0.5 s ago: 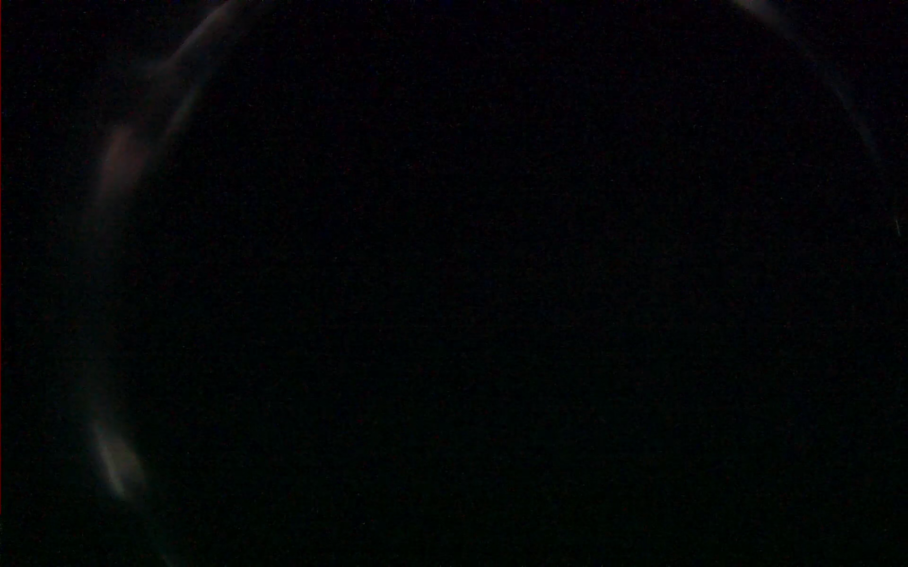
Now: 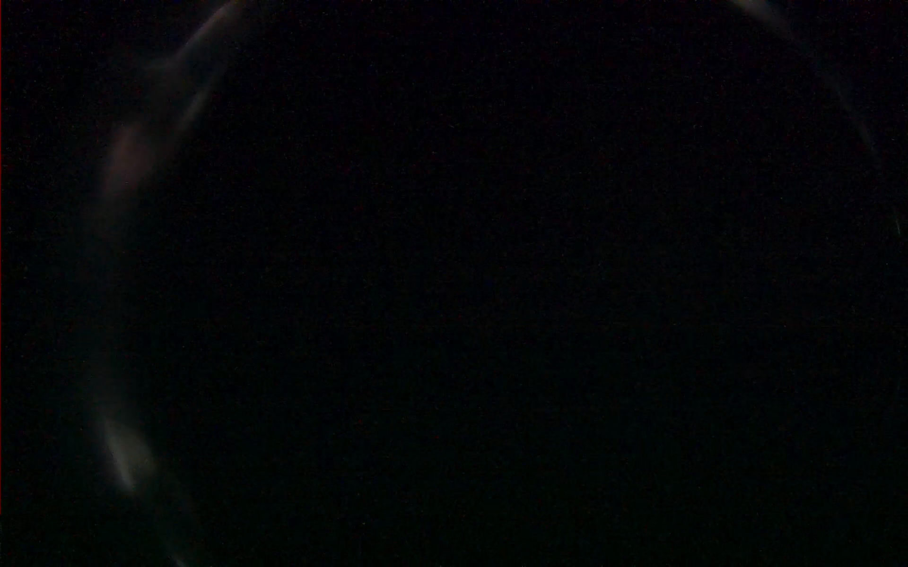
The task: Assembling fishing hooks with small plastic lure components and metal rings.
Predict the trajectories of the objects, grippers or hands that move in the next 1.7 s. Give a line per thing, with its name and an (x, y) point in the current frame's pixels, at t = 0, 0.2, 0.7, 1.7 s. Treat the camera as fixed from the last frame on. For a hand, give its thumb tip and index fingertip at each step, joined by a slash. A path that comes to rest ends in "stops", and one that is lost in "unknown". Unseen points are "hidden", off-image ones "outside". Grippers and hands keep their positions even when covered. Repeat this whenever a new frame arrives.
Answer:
black plastic camera cover: (504, 269) (505, 200) (445, 3) (500, 180)
right hand: (560, 369)/(565, 233) (567, 336)/(566, 189) (588, 197)/(564, 49) (556, 230)/(548, 156)

